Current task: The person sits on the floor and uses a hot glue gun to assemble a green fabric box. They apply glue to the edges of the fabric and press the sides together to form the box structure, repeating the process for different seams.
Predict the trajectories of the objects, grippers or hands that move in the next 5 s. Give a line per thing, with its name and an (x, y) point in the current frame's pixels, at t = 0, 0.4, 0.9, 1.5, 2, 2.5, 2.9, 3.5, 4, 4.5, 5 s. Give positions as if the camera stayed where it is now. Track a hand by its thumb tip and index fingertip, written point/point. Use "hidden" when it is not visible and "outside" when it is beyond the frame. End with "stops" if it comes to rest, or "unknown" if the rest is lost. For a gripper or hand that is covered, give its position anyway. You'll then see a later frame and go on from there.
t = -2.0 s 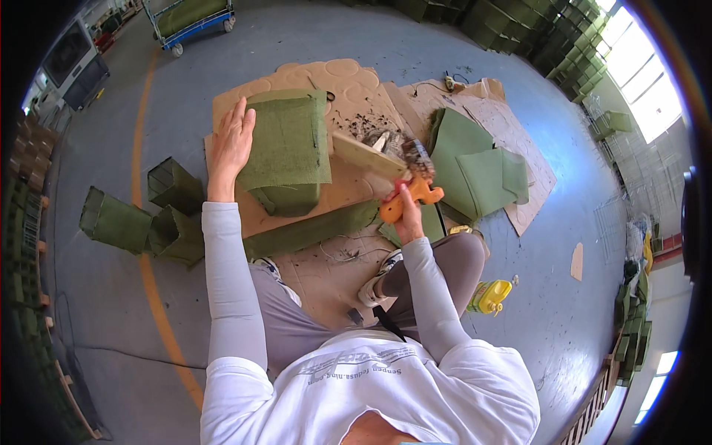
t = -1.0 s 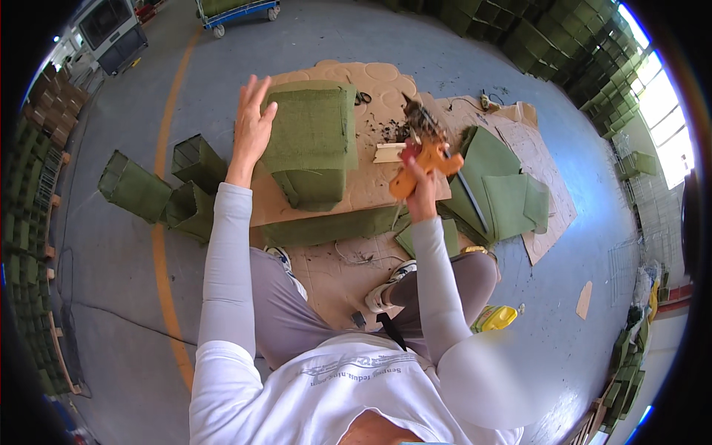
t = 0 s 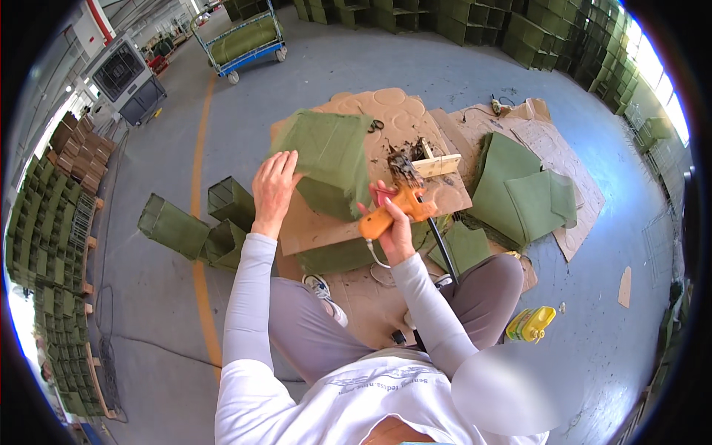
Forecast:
orange hot glue gun: (408, 198) (440, 193) (381, 222) (357, 216) (360, 217) (357, 219) (358, 217) (370, 216) (378, 217) (365, 219) (367, 218)
left hand: (297, 175)/(295, 153) (317, 171)/(319, 163) (299, 157)/(302, 141) stops
right hand: (386, 201)/(389, 186) (415, 201)/(418, 191) (357, 245)/(356, 232) (334, 237)/(336, 232) (334, 236)/(337, 233) (332, 238)/(336, 234) (334, 236)/(337, 232) (345, 235)/(347, 230) (352, 233)/(354, 229) (340, 238)/(342, 231) (342, 235)/(344, 229)

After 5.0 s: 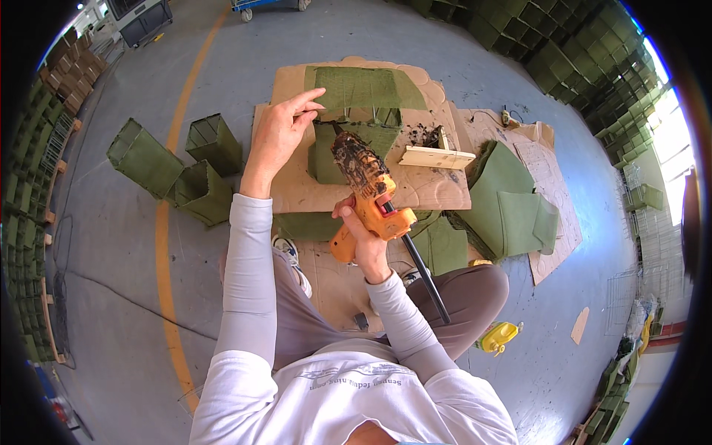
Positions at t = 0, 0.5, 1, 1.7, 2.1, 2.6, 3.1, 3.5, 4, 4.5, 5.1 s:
orange hot glue gun: (376, 196) (388, 199) (397, 200) (415, 203) (421, 205) (418, 205) (421, 206) (413, 205) (402, 203) stops
right hand: (343, 209)/(346, 202) (354, 210)/(358, 204) (363, 208)/(367, 204) (383, 209)/(387, 206) (388, 209)/(392, 207) (385, 211)/(389, 206) (389, 209)/(392, 207) (379, 210)/(384, 207) (368, 212)/(371, 209) stops

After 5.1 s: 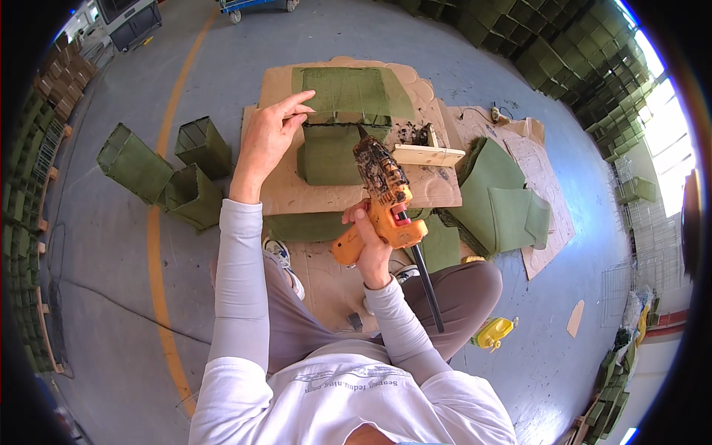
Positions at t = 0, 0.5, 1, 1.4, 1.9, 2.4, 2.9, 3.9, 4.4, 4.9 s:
orange hot glue gun: (390, 202) (395, 203) (381, 202) (370, 202) (351, 200) (369, 204) (345, 198) (410, 205) (412, 203) (424, 197)
right hand: (356, 212)/(360, 209) (362, 211)/(365, 208) (348, 212)/(352, 208) (336, 214)/(340, 211) (317, 216)/(322, 208) (336, 217)/(339, 213) (313, 214)/(318, 205) (377, 210)/(378, 208) (378, 209)/(380, 207) (400, 201)/(397, 196)

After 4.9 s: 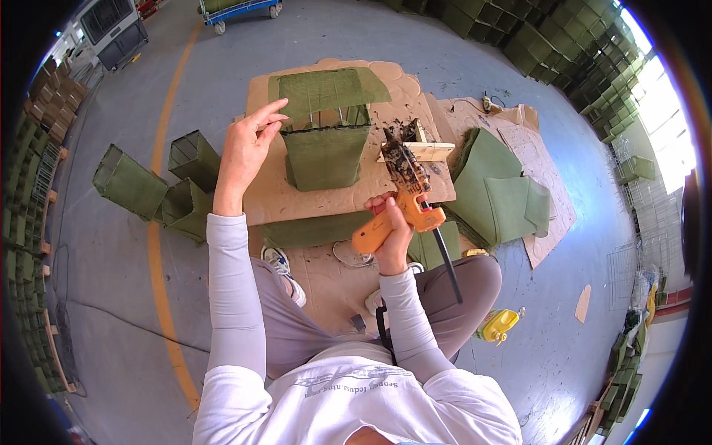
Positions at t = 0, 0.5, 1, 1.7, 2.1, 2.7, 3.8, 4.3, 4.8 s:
orange hot glue gun: (413, 195) (420, 173) (411, 151) (417, 170) (419, 193) (417, 186) (410, 165) stops
green fabric box: (323, 127) (326, 126) (324, 125) (326, 124) (326, 126) (329, 125) (337, 118) stops
wooden glue gun stand: (418, 151) (418, 151) (410, 138) (409, 148) (415, 165) (409, 153) (413, 136) stops
left hand: (278, 122)/(284, 97) (278, 122)/(283, 99) (274, 123)/(281, 100) (274, 123)/(281, 100) (275, 122)/(281, 100) (283, 124)/(289, 102) (295, 122)/(301, 102) (298, 124)/(304, 106) (291, 139)/(305, 125)
right hand: (389, 200)/(385, 196) (411, 172)/(402, 166) (402, 149)/(392, 149) (411, 168)/(407, 169) (417, 192)/(410, 192) (413, 176)/(409, 180) (406, 149)/(399, 165) (396, 94)/(398, 109) (394, 114)/(397, 128)

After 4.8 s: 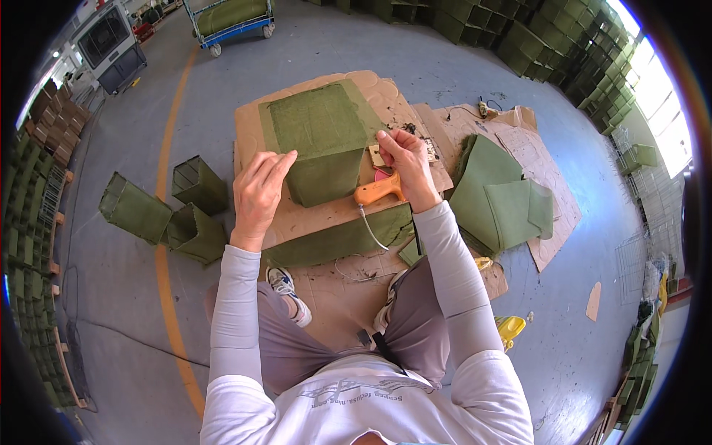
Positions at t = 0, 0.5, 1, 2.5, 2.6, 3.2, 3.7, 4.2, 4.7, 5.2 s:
left hand: (281, 166)/(292, 152) (278, 171)/(289, 154) (283, 177)/(290, 158) (285, 161)/(284, 178) (286, 164)/(283, 183) (285, 159)/(283, 180) (305, 161)/(314, 171) (328, 148)/(335, 163) stops
right hand: (380, 133)/(385, 146) (378, 136)/(381, 150) (378, 140)/(380, 150) (370, 143)/(369, 150) (368, 144)/(368, 150) (364, 144)/(359, 152) (338, 147)/(334, 155) (341, 148)/(336, 159) (354, 143)/(351, 154) (341, 147)/(339, 157)

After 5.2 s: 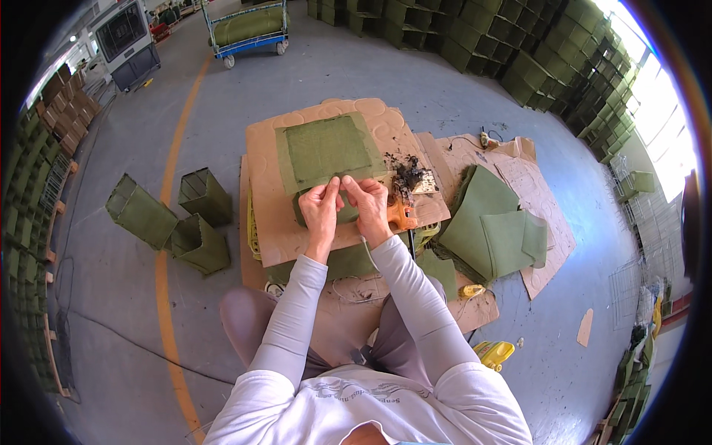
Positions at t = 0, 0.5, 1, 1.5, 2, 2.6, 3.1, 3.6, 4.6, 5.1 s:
green fabric box: (329, 166) (329, 167) (328, 165) (328, 166) (329, 165) (328, 165) (330, 164) (330, 166) (316, 175) (321, 177)
left hand: (335, 178)/(342, 191) (324, 180)/(333, 188) (325, 178)/(333, 190) (317, 184)/(326, 188) (309, 183)/(319, 189) (309, 184)/(316, 190) (309, 183)/(316, 190) (308, 182)/(315, 189) (272, 128)/(263, 120) unknown
right hand: (348, 177)/(346, 186) (345, 178)/(343, 185) (335, 177)/(334, 183) (336, 178)/(336, 188) (326, 180)/(323, 187) (341, 176)/(340, 187) (351, 172)/(348, 182) (363, 172)/(356, 182) (379, 125)/(372, 111) (385, 128)/(377, 121)

